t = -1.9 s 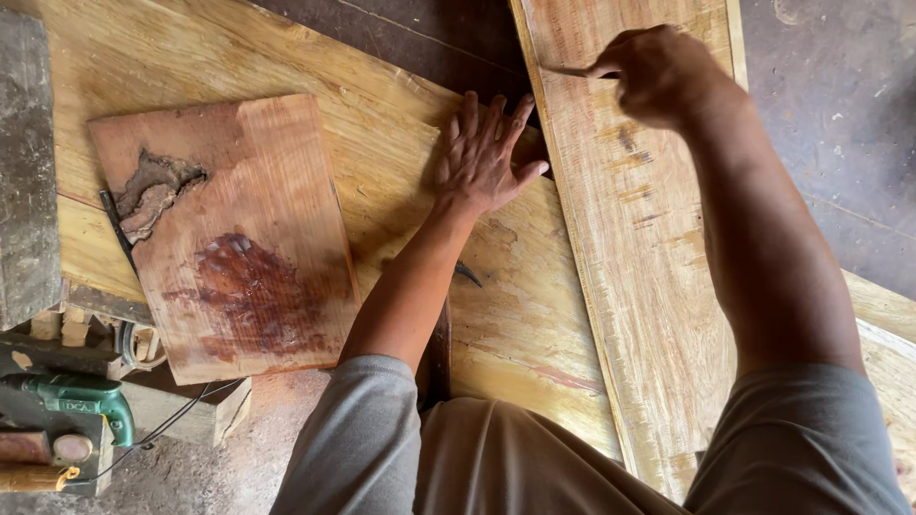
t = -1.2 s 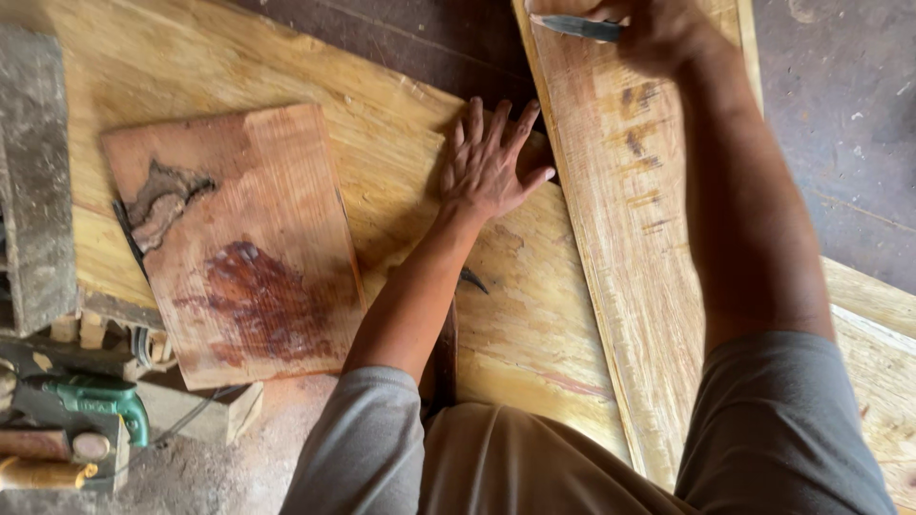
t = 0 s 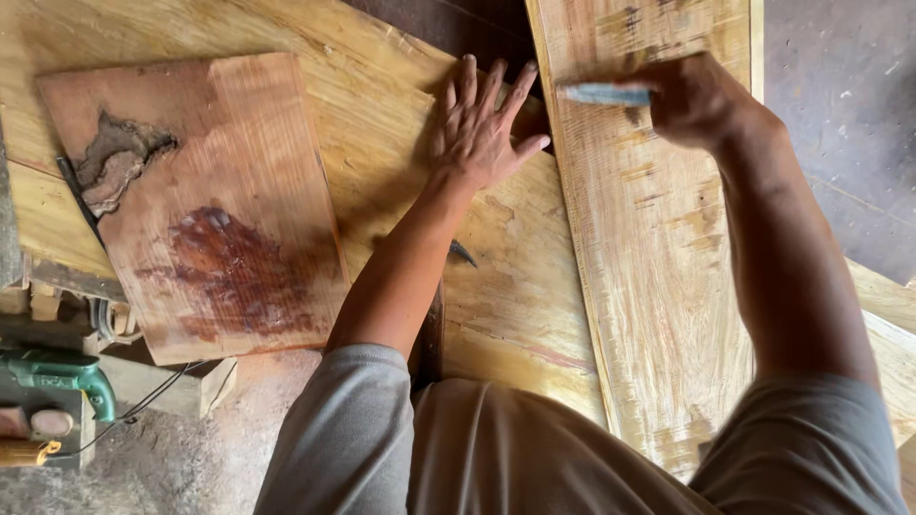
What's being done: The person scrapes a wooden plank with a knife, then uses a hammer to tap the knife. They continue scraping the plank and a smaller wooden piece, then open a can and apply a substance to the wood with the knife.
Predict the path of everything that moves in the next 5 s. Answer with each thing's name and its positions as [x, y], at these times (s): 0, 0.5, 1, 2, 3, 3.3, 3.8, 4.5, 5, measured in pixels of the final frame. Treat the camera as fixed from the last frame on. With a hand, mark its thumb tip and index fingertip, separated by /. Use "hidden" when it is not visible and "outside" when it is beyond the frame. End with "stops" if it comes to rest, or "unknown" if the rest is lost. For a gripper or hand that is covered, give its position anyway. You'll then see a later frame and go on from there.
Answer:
small knife with dark handle: [630, 94] [644, 149] outside [566, 1] outside outside outside outside outside
right hand: [664, 97]/[604, 81] [685, 154]/[628, 141] outside [607, 35]/[566, 0] [620, 12]/outside outside outside outside outside

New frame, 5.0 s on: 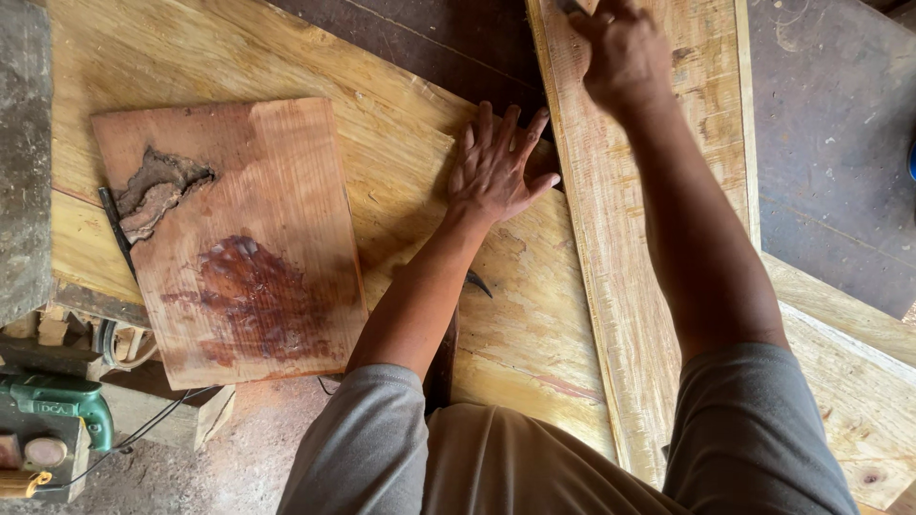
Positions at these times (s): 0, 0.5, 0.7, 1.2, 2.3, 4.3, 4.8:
small knife with dark handle: [575, 10] [584, 20] outside hidden hidden [455, 401] [342, 384]
left hand: [554, 174]/[540, 105] [555, 170]/[537, 101] [556, 170]/[539, 102] [555, 174]/[540, 105] [554, 179]/[538, 110] [224, 354]/[234, 274] [213, 494]/[202, 455]
right hand: [612, 36]/[570, 5] [609, 33]/[574, 15] outside [617, 3]/outside [638, 15]/[609, 1] [465, 422]/[461, 403] [361, 395]/[344, 378]

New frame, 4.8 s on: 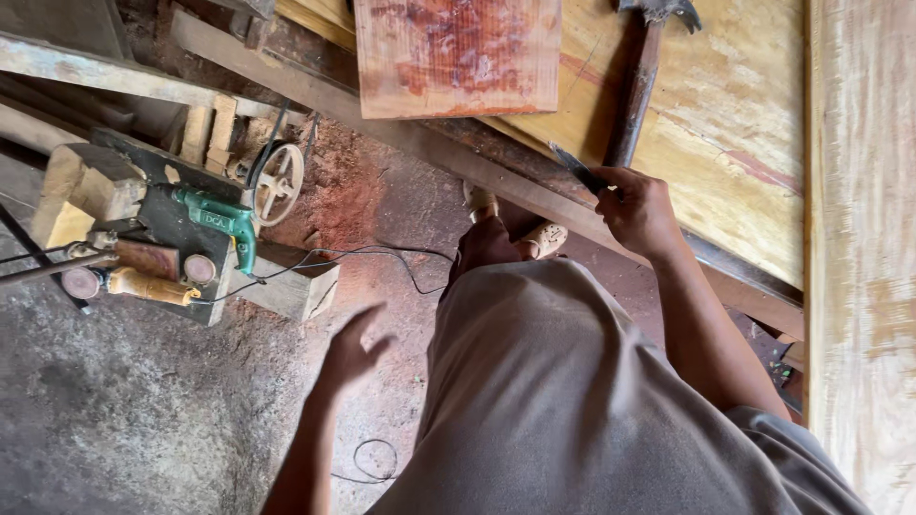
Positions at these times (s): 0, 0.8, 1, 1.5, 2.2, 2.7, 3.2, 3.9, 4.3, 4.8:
small knife with dark handle: [587, 176] [454, 68] [485, 62] [457, 73] [467, 70] [506, 39] outside [501, 7] [478, 85] [500, 113]
left hand: [396, 326]/[385, 289] [341, 83]/[324, 4] [335, 47]/outside [324, 2]/outside [336, 70]/outside [348, 89]/[332, 3] [351, 88]/[332, 4] [350, 81]/outside [348, 78]/outside [346, 48]/outside
right hand: [606, 189]/[592, 166] [481, 87]/[473, 61] [491, 97]/[489, 73] [476, 97]/[473, 70] [496, 81]/[484, 52] [498, 74]/[489, 43] [482, 42]/[479, 6] [501, 48]/[495, 7] [507, 102]/[506, 77] [496, 138]/[501, 120]

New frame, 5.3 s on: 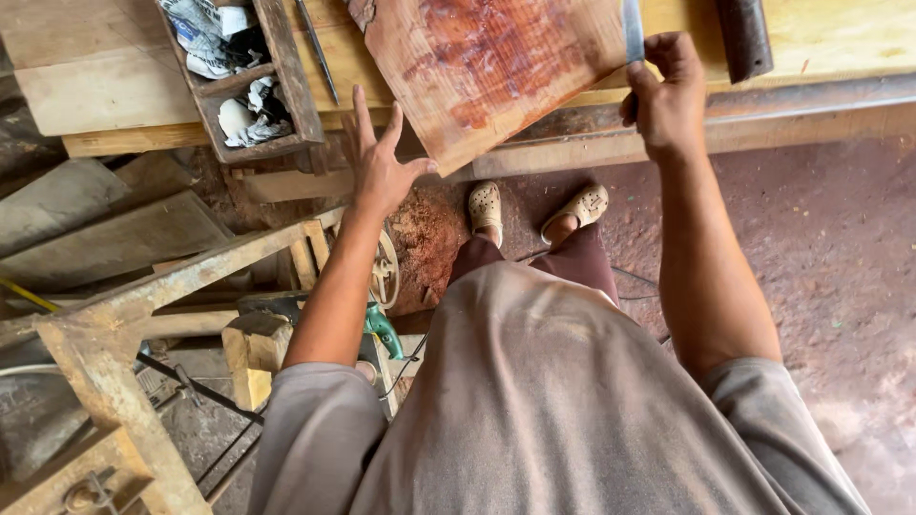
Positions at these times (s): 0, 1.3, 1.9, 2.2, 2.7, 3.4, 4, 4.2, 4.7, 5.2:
small knife with dark handle: [634, 43] [584, 195] [594, 184] [599, 175] [614, 192] [546, 206] [519, 178] [542, 200] [599, 167] [609, 169]
small reddish stained wooden board: [484, 46] [499, 64] [497, 51] [499, 41] [501, 38] [503, 78] [499, 72] [499, 49] [509, 58] [507, 58]
left hand: [434, 170]/[398, 106] [440, 168]/[412, 58] [440, 167]/[413, 58] [442, 164]/[412, 74] [446, 153]/[420, 49] [440, 153]/[414, 39] [439, 149]/[415, 37] [438, 157]/[411, 43] stops
right hand: [630, 64]/[640, 53] [571, 221]/[582, 201] [586, 208]/[596, 187] [594, 203]/[605, 180] [613, 207]/[626, 185] [546, 222]/[551, 198] [531, 214]/[529, 193] [555, 214]/[555, 194] [608, 205]/[607, 178] [608, 200]/[611, 176]

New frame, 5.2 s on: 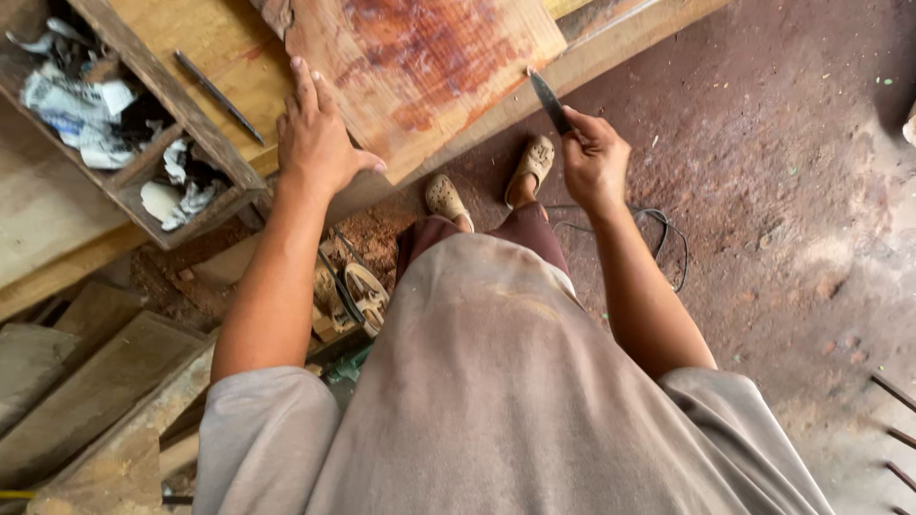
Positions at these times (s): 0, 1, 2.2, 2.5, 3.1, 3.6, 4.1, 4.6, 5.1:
small knife with dark handle: [552, 106] [576, 118] outside outside outside outside outside outside outside
small reddish stained wooden board: [408, 43] [419, 46] [429, 17] outside stops
left hand: [381, 166]/[304, 67] [391, 163]/[319, 73] [446, 132]/[402, 128] [544, 77]/[494, 36] outside outside outside outside outside
right hand: [564, 137]/[558, 112] [583, 139]/[577, 121] outside outside outside outside outside outside outside

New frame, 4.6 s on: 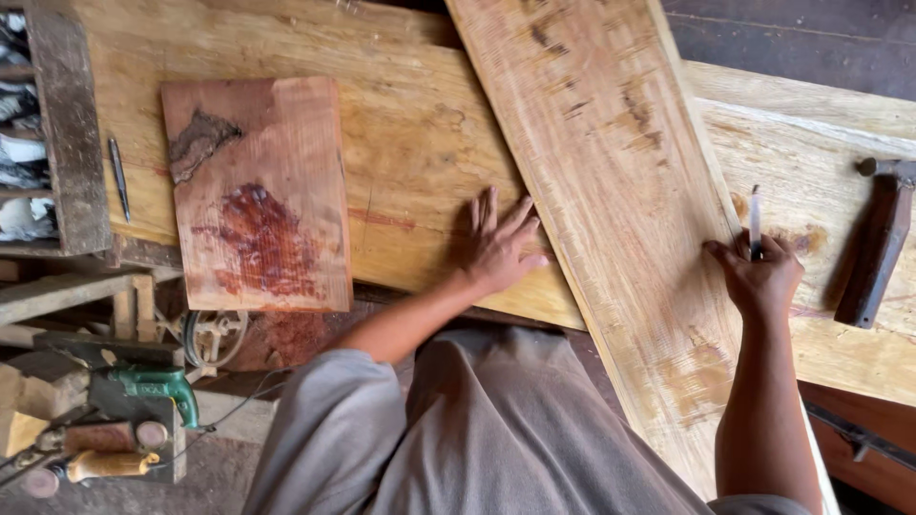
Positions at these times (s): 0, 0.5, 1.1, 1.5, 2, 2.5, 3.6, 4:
small knife with dark handle: [756, 235] [717, 76] outside outside outside outside stops
long pale wooden plank: [623, 193] [641, 164] stops
left hand: [544, 258]/[533, 212] [514, 102]/[501, 27] [524, 104]/[511, 48] stops
right hand: [710, 246]/[739, 254] [718, 98]/[713, 90] outside outside outside outside outside outside

